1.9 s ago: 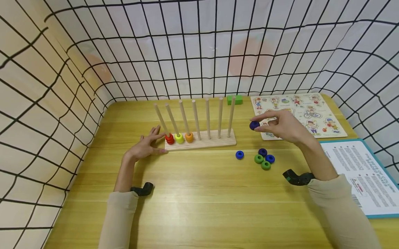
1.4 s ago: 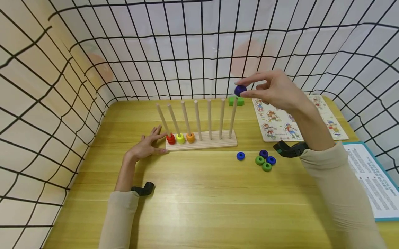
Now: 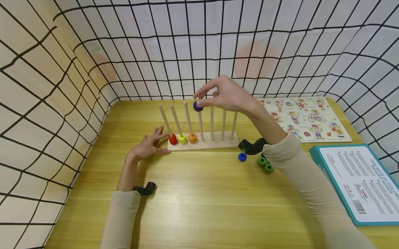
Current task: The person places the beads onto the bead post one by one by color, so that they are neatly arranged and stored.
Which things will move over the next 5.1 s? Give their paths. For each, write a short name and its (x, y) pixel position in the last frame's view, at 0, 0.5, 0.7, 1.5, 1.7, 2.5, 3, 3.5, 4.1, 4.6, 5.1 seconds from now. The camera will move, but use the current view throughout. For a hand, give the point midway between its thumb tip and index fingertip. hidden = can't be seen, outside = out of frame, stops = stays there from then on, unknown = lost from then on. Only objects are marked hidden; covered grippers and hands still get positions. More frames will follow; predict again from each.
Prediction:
dark purple bead: (198, 106) (203, 140) stops
dark purple bead: (266, 155) (266, 155) (266, 155) (266, 154) (265, 154) (265, 136) (257, 103) (210, 95) (197, 103) (202, 136) (202, 136)
right hand: (200, 102) (249, 106) (260, 125) (266, 154) (265, 156) (265, 135) (259, 102) (213, 94) (198, 102) (205, 99) (248, 108)

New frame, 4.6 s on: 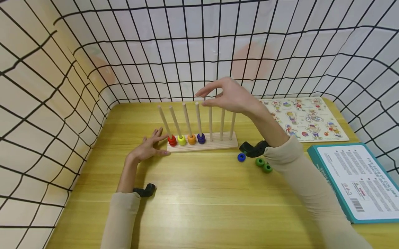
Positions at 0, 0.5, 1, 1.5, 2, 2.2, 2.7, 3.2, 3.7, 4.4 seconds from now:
blue bead: (241, 158) (241, 158) (241, 158) (242, 157) (242, 157) (242, 157) (242, 151) (244, 115) (215, 101) (210, 101)
right hand: (203, 100) (246, 108) (245, 149) (243, 157) (242, 158) (242, 158) (244, 151) (247, 116) (218, 100) (212, 101)

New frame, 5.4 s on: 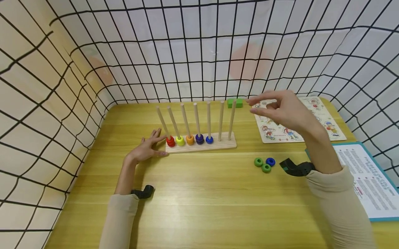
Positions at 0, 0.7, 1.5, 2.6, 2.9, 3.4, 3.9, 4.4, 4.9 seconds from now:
blue bead: (271, 162) (270, 161) (267, 159) (245, 103) (223, 95) (208, 99) (208, 105) (209, 137) (209, 137)
right hand: (252, 107) (270, 159) (268, 158) (247, 102) (226, 94) (209, 98) (209, 102) (242, 106) (261, 147)

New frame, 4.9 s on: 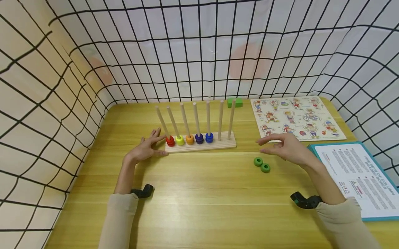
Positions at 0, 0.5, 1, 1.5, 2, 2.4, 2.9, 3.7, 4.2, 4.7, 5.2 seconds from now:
green bead: (258, 162) (258, 162) (256, 157) (254, 113) (229, 94) (222, 98) (221, 104) (219, 139) stops
green bead: (266, 168) (266, 168) (266, 168) (266, 168) (266, 168) (266, 168) (266, 168) (266, 168) (266, 168) (266, 168) (259, 163)
right hand: (261, 146) (257, 160) (257, 155) (257, 112) (231, 93) (223, 96) (222, 101) (257, 128) (265, 164) (266, 167) (260, 162)

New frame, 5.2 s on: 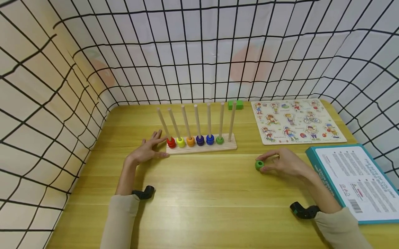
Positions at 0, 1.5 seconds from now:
green bead: (259, 165) (222, 104)
right hand: (260, 164) (224, 104)

